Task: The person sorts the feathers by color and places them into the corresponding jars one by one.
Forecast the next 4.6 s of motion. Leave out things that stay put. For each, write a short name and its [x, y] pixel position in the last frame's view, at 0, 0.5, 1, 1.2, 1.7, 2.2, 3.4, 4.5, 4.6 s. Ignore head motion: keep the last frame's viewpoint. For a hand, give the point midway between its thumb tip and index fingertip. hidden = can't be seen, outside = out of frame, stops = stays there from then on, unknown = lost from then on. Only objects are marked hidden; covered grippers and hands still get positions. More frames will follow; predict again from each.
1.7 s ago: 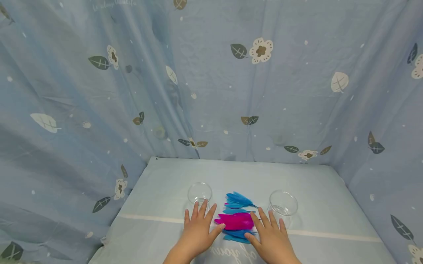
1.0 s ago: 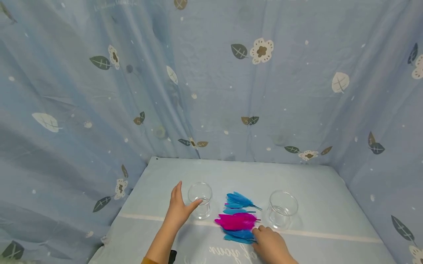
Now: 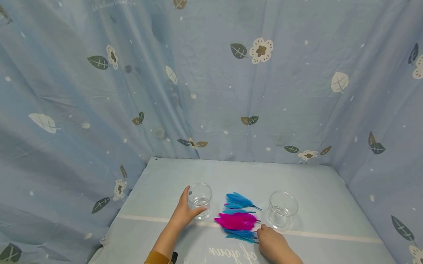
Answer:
blue feather: hidden hidden [238, 232] [235, 221] [221, 185] [204, 195] hidden [203, 199] [203, 199]
right hand: [259, 241] [257, 243] [254, 230] [253, 220] [238, 187] [215, 188] [201, 198] [253, 238] [254, 240]

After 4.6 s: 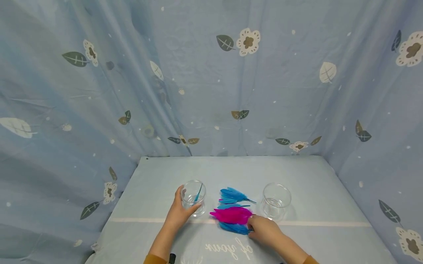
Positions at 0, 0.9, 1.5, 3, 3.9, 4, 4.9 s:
small bunch of blue feathers: [234, 228] [233, 229] [229, 232] [190, 193] [195, 195] stops
right hand: [248, 234] [246, 228] [244, 222] [204, 184] [198, 185] [198, 186] [234, 218]

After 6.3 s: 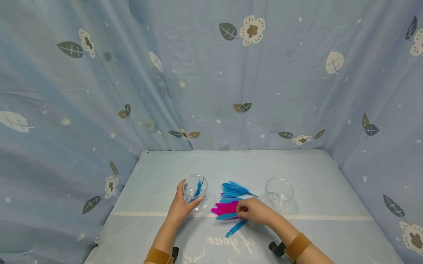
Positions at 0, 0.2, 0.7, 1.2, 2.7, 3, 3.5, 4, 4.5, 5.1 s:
blue feather: [227, 216] [225, 208] [211, 179] [196, 187] hidden hidden hidden hidden hidden hidden
blue feather: [236, 228] [236, 228] [236, 228] [236, 228] [236, 228] [235, 225] [234, 220] [235, 221] [229, 201] [197, 184]
right hand: [236, 216] [234, 205] [220, 176] [201, 182] [249, 218] [247, 220] [247, 221] [247, 219] [241, 195] [205, 176]

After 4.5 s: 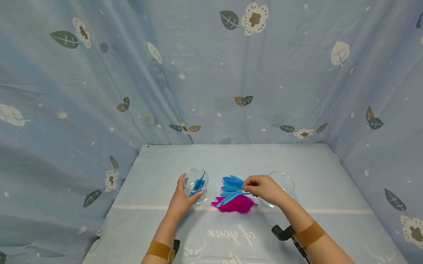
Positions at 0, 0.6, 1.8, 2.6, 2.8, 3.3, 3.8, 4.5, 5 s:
blue feather: [230, 197] [198, 179] hidden hidden hidden hidden hidden hidden hidden
blue feather: hidden hidden hidden [231, 195] [232, 194] [229, 186] [211, 169] [196, 184] [196, 187]
right hand: [241, 190] [206, 171] [230, 173] [245, 196] [245, 196] [242, 189] [225, 171] [203, 180] [196, 185]

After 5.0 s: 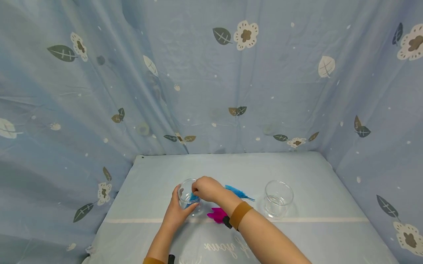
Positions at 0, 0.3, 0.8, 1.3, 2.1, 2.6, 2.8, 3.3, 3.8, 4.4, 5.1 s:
blue feather: hidden hidden hidden [233, 190] [226, 180] [203, 177] [194, 183] [190, 192] stops
right hand: [192, 195] [198, 181] [234, 190] [241, 198] [236, 187] [216, 180] [207, 183] [199, 186] [195, 188] [193, 191] [233, 188]

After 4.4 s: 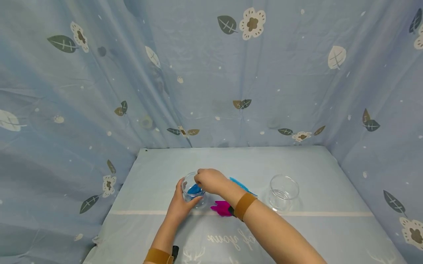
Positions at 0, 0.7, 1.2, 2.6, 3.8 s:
blue feather: hidden [234, 183] [235, 183] [222, 182] [193, 188]
right hand: [196, 185] [237, 182] [240, 195] [234, 185] [200, 182]

